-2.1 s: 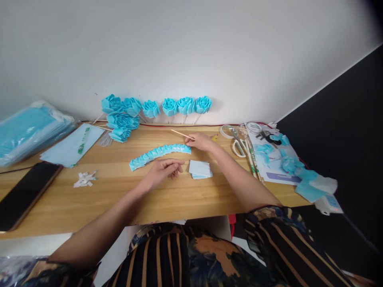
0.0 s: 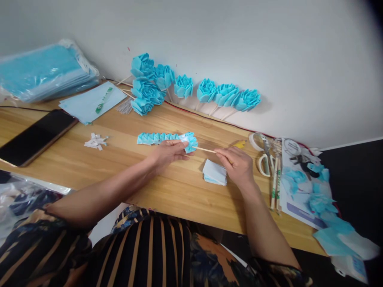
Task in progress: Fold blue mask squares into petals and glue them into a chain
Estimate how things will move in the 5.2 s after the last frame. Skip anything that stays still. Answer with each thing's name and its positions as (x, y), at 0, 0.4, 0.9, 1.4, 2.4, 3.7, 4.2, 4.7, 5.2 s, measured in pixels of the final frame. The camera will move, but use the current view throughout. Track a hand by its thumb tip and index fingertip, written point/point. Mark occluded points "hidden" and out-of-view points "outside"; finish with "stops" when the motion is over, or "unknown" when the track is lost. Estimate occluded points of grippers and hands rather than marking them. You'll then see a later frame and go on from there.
right hand: (218, 154)/(212, 152) (216, 156)/(210, 154) (216, 154)/(212, 153) (216, 153)/(211, 153) (216, 154)/(212, 151) (218, 155)/(213, 153) (216, 156)/(212, 155) (214, 156)/(213, 155) (223, 152)/(220, 153)

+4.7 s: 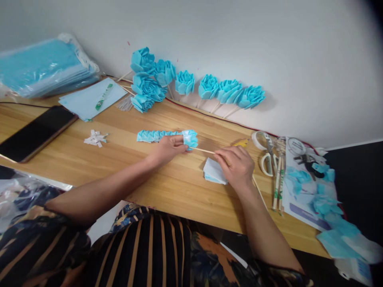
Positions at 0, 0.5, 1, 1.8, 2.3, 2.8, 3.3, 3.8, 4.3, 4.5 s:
blue petal chain: (169, 135) (168, 135) (170, 135) (168, 134) (170, 135) (169, 135) (167, 135) (182, 144) (165, 144) (158, 139)
wooden stick: (207, 151) (215, 146) (210, 150) (211, 147) (208, 150) (207, 150) (219, 143) (264, 144) (268, 173) (268, 173)
right hand: (216, 154)/(214, 153) (225, 151)/(221, 152) (220, 153)/(218, 151) (225, 151)/(222, 151) (220, 153)/(216, 152) (219, 153)/(216, 152) (231, 149)/(226, 149) (277, 155)/(270, 147) (202, 139)/(199, 144) (197, 137)/(199, 143)

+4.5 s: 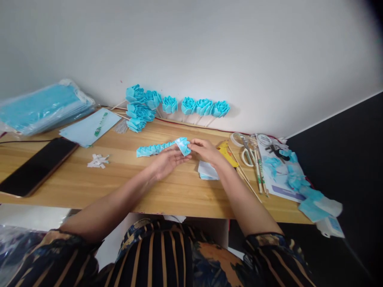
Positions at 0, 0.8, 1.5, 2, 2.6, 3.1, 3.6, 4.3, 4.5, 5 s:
blue petal chain: (165, 146) (178, 148) (191, 152) (191, 152) (191, 152) (191, 152) (191, 152) (185, 151) (187, 151) (203, 136)
left hand: (183, 151)/(187, 146) (174, 142)/(177, 143) (191, 148)/(197, 142) (191, 139)/(194, 138) (140, 137)/(139, 139) (140, 146)/(139, 148) (138, 141)/(136, 143) (144, 142)/(140, 145) (147, 136)/(145, 137) (182, 113)/(181, 114)
right hand: (187, 145)/(190, 150) (194, 148)/(193, 147) (194, 154)/(191, 137) (204, 143)/(201, 133) (202, 151)/(199, 152) (202, 154)/(199, 155) (201, 154)/(198, 156) (201, 150)/(196, 149) (202, 148)/(196, 146) (202, 143)/(196, 138)

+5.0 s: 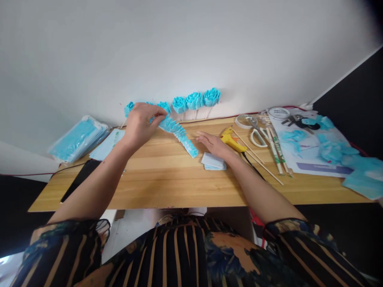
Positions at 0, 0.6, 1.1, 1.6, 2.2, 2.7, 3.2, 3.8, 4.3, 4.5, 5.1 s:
blue petal chain: (177, 130) (179, 125) (174, 147) (174, 147) (174, 147) (174, 147) (174, 147) (178, 153) (172, 138) (169, 138) (168, 153)
left hand: (164, 115)/(165, 116) (155, 97)/(158, 94) (140, 133)/(143, 129) (113, 207)/(126, 212) (145, 176)/(148, 169) (143, 171)/(147, 166) (137, 161)/(144, 158) (166, 153)/(178, 155) (151, 137)/(154, 133) (148, 138)/(152, 135) (148, 159)/(143, 145)
right hand: (199, 136)/(195, 132) (194, 145)/(187, 136) (191, 149)/(184, 140) (192, 143)/(186, 139) (192, 142)/(186, 140) (194, 140)/(186, 139) (194, 140)/(186, 139) (193, 150)/(185, 139) (195, 143)/(190, 134) (195, 143)/(190, 134) (200, 133)/(195, 131)

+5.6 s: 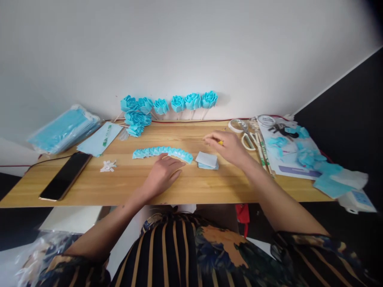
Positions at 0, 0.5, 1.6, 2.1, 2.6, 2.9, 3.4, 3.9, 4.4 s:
blue petal chain: (163, 151) (163, 151) (163, 151) (164, 146) (163, 145) (158, 145) stops
left hand: (182, 173)/(188, 167) (200, 191)/(203, 189) (178, 151)/(178, 155) (180, 155)/(178, 161) (181, 158)/(182, 161) (179, 156)/(181, 157) (181, 154)/(178, 160) stops
right hand: (207, 140)/(203, 144) (216, 156)/(214, 152) (190, 150)/(189, 152) (190, 141)/(185, 141) (190, 139)/(184, 138) (206, 130)/(202, 124) (213, 167)/(211, 164) (223, 153)/(222, 158) (217, 154)/(214, 154)

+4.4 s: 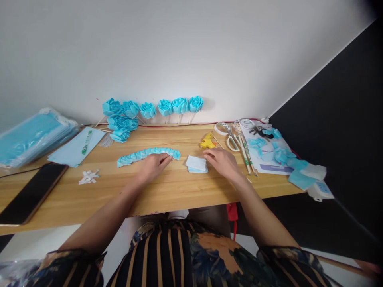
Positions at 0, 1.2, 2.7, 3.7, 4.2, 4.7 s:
stack of mask squares: (197, 164) (195, 166) (193, 158) (197, 160) (207, 155) (205, 152)
single blue-and-white mask square: hidden hidden (184, 156) (171, 150) (169, 148) (196, 186)
left hand: (171, 157)/(169, 164) (189, 161)/(194, 162) (180, 145)/(184, 146) (174, 141)/(171, 140) (172, 141)/(170, 139) (194, 176)/(195, 179)
right hand: (205, 156)/(203, 156) (200, 160)/(198, 162) (187, 150)/(186, 144) (195, 154)/(192, 148) (208, 149)/(203, 141) (206, 146)/(204, 139)

